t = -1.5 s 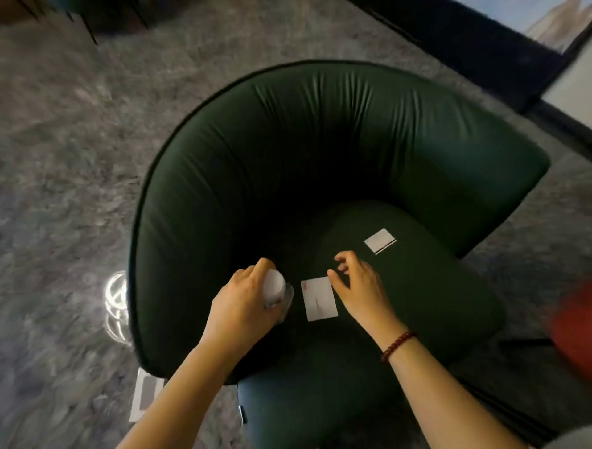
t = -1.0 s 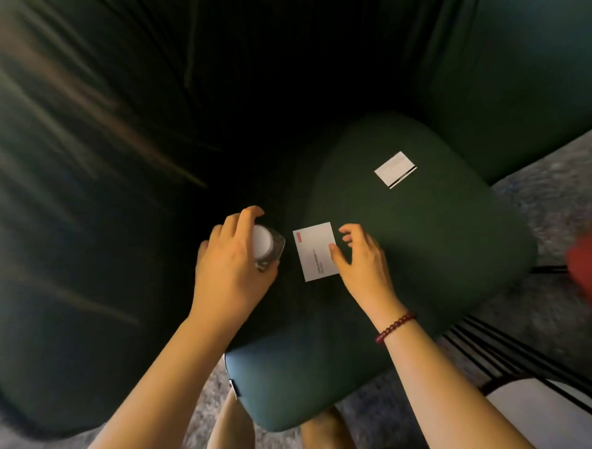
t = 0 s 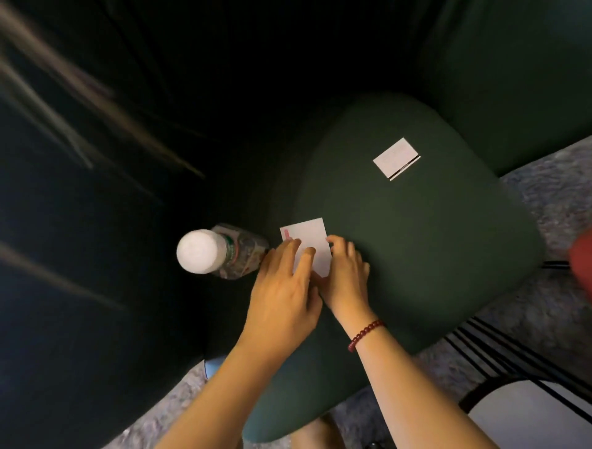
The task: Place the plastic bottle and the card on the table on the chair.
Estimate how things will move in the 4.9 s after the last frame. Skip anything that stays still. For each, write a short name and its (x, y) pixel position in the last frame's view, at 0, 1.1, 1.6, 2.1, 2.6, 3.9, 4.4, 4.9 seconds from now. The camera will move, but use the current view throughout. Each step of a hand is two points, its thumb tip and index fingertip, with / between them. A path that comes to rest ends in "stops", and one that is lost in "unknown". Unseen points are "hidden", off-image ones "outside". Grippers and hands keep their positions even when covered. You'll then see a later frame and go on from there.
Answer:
white paper leaflet with red logo: (307, 245) (340, 232) (323, 243) (349, 180) (356, 180) (342, 149) (323, 139) (129, 178)
small white card with black stripe: (397, 159) (397, 159) (397, 159) (397, 159) (397, 159) (356, 161) (325, 143) (149, 176)
left hand: (310, 295)/(308, 258) (345, 235)/(345, 233) (317, 237)/(308, 206) (405, 180)/(338, 134) (361, 185)/(362, 133) (365, 144)/(369, 144) (315, 140)/(319, 140) (85, 217)/(104, 177)
right hand: (310, 263)/(328, 236) (348, 259)/(375, 234) (333, 248)/(344, 243) (358, 222)/(368, 214) (401, 181)/(411, 166) (402, 166)/(389, 160) (359, 200)/(338, 181) (159, 298)/(153, 218)

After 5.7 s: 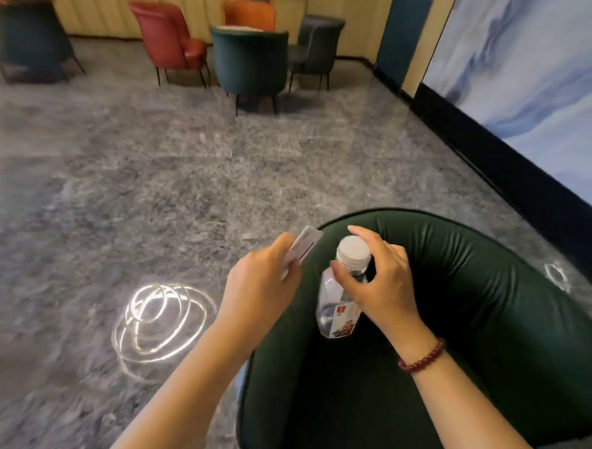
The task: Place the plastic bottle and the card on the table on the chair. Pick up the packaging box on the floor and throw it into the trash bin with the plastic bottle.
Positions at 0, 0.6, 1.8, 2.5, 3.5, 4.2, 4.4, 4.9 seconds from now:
clear plastic bottle with white cap: (340, 294) outside (49, 177) (37, 323) (126, 383) (107, 379) (87, 369) (8, 302)
white paper leaflet with red logo: (300, 248) outside (25, 135) (61, 285) (135, 370) (119, 363) (93, 347) outside
small white card with black stripe: (302, 247) outside (20, 153) hidden hidden hidden hidden hidden
white packaging box with red logo at top: hidden (125, 421) (125, 421) (125, 421) (145, 424) (103, 414) (64, 419) outside
left hand: (292, 256)/(288, 251) outside (22, 166)/(41, 134) (15, 313)/(54, 304) (116, 389)/(128, 376) (84, 387)/(106, 371) (44, 380)/(89, 357) outside
right hand: (332, 259)/(345, 230) outside (5, 158)/(38, 124) (21, 294)/(56, 280) (132, 420)/(164, 425) (91, 407)/(132, 412) (73, 388)/(110, 413) outside

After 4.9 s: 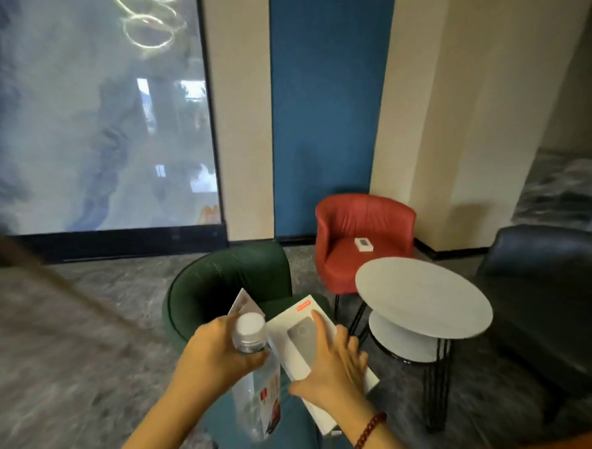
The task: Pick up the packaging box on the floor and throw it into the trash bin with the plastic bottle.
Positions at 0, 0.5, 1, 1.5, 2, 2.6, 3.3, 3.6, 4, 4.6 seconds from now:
clear plastic bottle with white cap: (256, 381) (429, 328) hidden hidden hidden hidden hidden hidden hidden hidden
white paper leaflet with red logo: (243, 306) (449, 227) hidden hidden hidden hidden hidden hidden hidden hidden
white packaging box with red logo at top: (317, 356) (565, 352) hidden hidden hidden hidden hidden hidden hidden hidden
left hand: (269, 348)/(254, 310) (477, 301)/(463, 259) unknown
right hand: (288, 378)/(314, 303) (499, 353)/outside unknown

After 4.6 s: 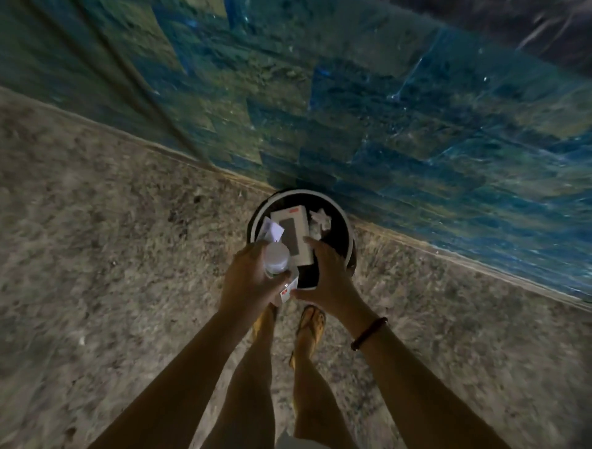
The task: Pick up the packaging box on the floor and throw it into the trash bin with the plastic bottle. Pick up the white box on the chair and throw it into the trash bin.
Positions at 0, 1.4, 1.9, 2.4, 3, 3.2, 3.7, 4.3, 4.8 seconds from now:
clear plastic bottle with white cap: (280, 271) (325, 228) (325, 228) hidden hidden hidden hidden hidden hidden
white paper leaflet with red logo: (270, 232) (305, 245) (289, 247) hidden hidden hidden hidden hidden hidden
left hand: (297, 271)/(281, 252) (295, 256)/(304, 240) (290, 262)/(279, 229) (138, 163)/(95, 121) unknown
right hand: (286, 293)/(306, 239) (301, 258)/(302, 237) (302, 250)/(324, 223) (165, 155)/(167, 112) unknown

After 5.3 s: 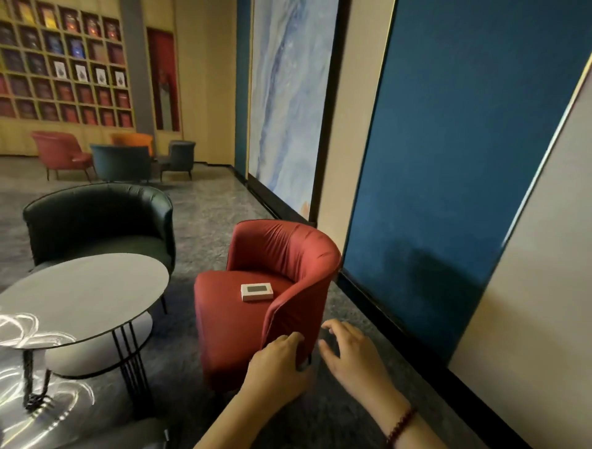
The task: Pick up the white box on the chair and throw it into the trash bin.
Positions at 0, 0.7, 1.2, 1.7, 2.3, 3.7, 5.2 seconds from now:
white box with dark product picture: (256, 292) (256, 292) (256, 292) (256, 292) (250, 288) (341, 173) (262, 175)
left hand: (318, 359)/(310, 332) (271, 250)/(261, 242) (255, 248)/(244, 247) (255, 284)/(245, 286) (257, 289)/(249, 294) (343, 174)/(336, 170) (264, 172)/(260, 171)
right hand: (317, 334)/(319, 319) (277, 234)/(270, 233) (259, 256)/(255, 250) (258, 291)/(252, 275) (259, 297)/(250, 280) (350, 174)/(351, 166) (268, 172)/(262, 167)

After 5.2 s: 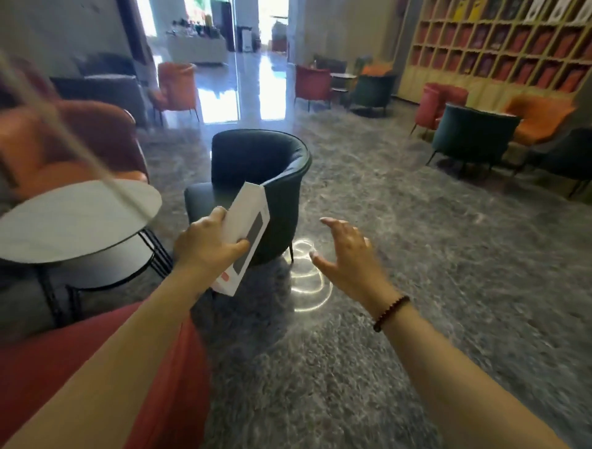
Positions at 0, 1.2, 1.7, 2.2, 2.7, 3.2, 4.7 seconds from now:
white box with dark product picture: (241, 238) hidden hidden hidden hidden outside outside

